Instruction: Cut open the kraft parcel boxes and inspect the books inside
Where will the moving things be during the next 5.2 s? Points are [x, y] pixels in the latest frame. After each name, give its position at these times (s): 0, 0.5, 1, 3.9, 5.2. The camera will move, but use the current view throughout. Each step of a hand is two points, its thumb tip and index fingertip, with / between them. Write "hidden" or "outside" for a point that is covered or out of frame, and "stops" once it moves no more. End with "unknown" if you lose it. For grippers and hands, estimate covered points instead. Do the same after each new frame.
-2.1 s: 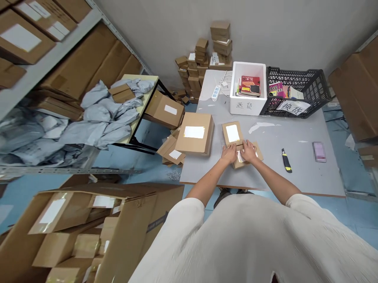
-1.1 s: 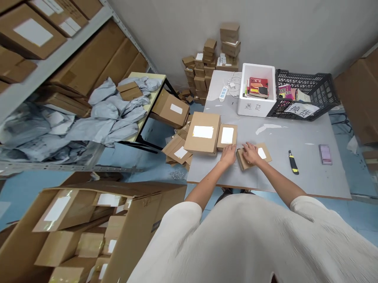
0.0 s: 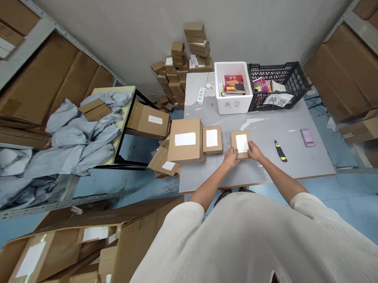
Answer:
oblong taped kraft box with white label: [241, 145] [247, 144] [259, 144] [255, 144] [254, 145]
left hand: [238, 160]/[238, 151] [241, 157]/[243, 151] [253, 158]/[255, 150] [246, 148]/[242, 135] [247, 148]/[239, 136]
right hand: [249, 149]/[246, 141] [255, 151]/[251, 145] [267, 150]/[262, 144] [267, 145]/[266, 134] [265, 149]/[267, 136]

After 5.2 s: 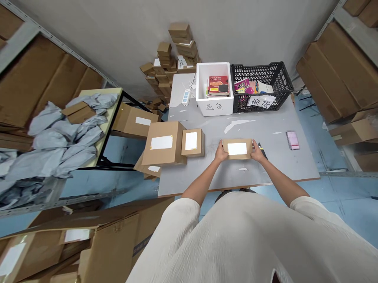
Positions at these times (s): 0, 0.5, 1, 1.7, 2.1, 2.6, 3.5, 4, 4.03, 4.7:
black and yellow utility knife: [262, 151] hidden hidden [261, 149] [261, 152] [261, 151] [237, 145] stops
left hand: [230, 152]/[222, 140] [225, 143]/[221, 140] [225, 144]/[224, 143] [226, 150]/[225, 143] stops
right hand: [248, 153]/[252, 139] [251, 141]/[252, 137] [252, 142]/[252, 144] [259, 149]/[259, 149] [261, 156]/[263, 153] [260, 158]/[261, 153] [240, 147]/[237, 145] [236, 148]/[236, 146] [236, 148]/[236, 146] [239, 145]/[238, 146]

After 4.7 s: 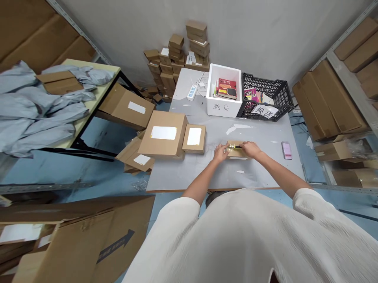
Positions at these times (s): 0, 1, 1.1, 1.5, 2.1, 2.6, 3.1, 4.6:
black and yellow utility knife: [237, 147] [244, 148] [249, 148] [258, 149] [264, 150] [258, 153] stops
left hand: [229, 151]/[229, 144] [228, 151]/[229, 145] [228, 152]/[229, 145] [226, 153]/[230, 147] [242, 157]/[244, 152] [238, 158]/[240, 152] [237, 157]/[240, 152] [239, 148]/[241, 143]
right hand: [242, 148]/[240, 149] [252, 148]/[248, 149] [254, 149]/[251, 149] [262, 150]/[260, 151] [267, 151]/[264, 152] [260, 156]/[259, 157] [256, 156]/[257, 159] [258, 157]/[255, 153]

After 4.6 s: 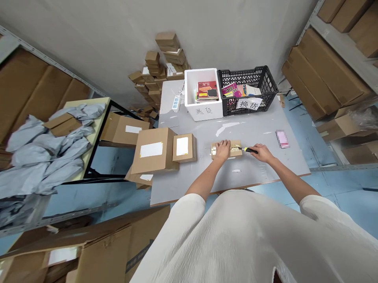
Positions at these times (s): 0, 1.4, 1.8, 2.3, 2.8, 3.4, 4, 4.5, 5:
black and yellow utility knife: [250, 150] [233, 143] [234, 151] [233, 139] [242, 152] [248, 144] [244, 145] [247, 149] [248, 152]
left hand: [229, 147]/[231, 142] [222, 157]/[225, 153] [221, 153]/[224, 150] [234, 160]/[230, 146] [225, 157]/[231, 146] [231, 154]/[233, 148] stops
right hand: [251, 153]/[248, 148] [235, 145]/[233, 142] [234, 154]/[235, 152] [231, 141]/[232, 140] [238, 150]/[240, 149] [250, 145]/[248, 145] [247, 144]/[244, 145] [247, 151]/[248, 152] [246, 154]/[248, 155]

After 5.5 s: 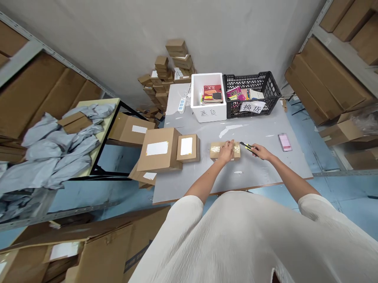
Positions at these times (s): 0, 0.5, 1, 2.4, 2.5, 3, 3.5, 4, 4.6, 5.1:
oblong taped kraft box with white label: [225, 150] [226, 150] [225, 151] [226, 153] [227, 153] [226, 153] [227, 154] [227, 154] [232, 158] [234, 156]
left hand: [232, 151]/[234, 141] [230, 149]/[233, 140] [230, 148]/[234, 143] [231, 149]/[233, 145] [230, 149]/[233, 145] [230, 149]/[233, 145] [230, 150]/[233, 146] [228, 159]/[226, 150] [225, 159]/[220, 151] [227, 162]/[217, 150]

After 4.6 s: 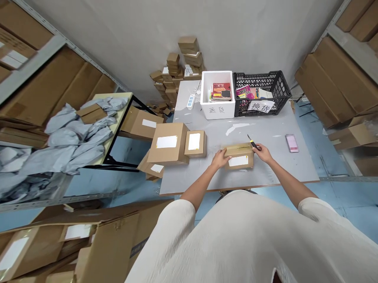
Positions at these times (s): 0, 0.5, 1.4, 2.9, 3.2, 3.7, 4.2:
oblong taped kraft box with white label: [237, 156] [239, 154] [240, 151] [240, 148] stops
black and yellow utility knife: [255, 145] [257, 149] [257, 142] [240, 144] [240, 144] [245, 144] [262, 144]
left hand: [230, 157]/[226, 149] [232, 160]/[223, 147] [228, 150]/[225, 144] [230, 150]/[229, 142] [230, 151]/[229, 142] [229, 152]/[231, 143] [229, 152]/[235, 145]
right hand: [252, 148]/[253, 146] [254, 152]/[255, 151] [255, 143]/[255, 143] [241, 145]/[238, 145] [241, 145]/[239, 145] [247, 145]/[246, 147] [264, 145]/[263, 146]

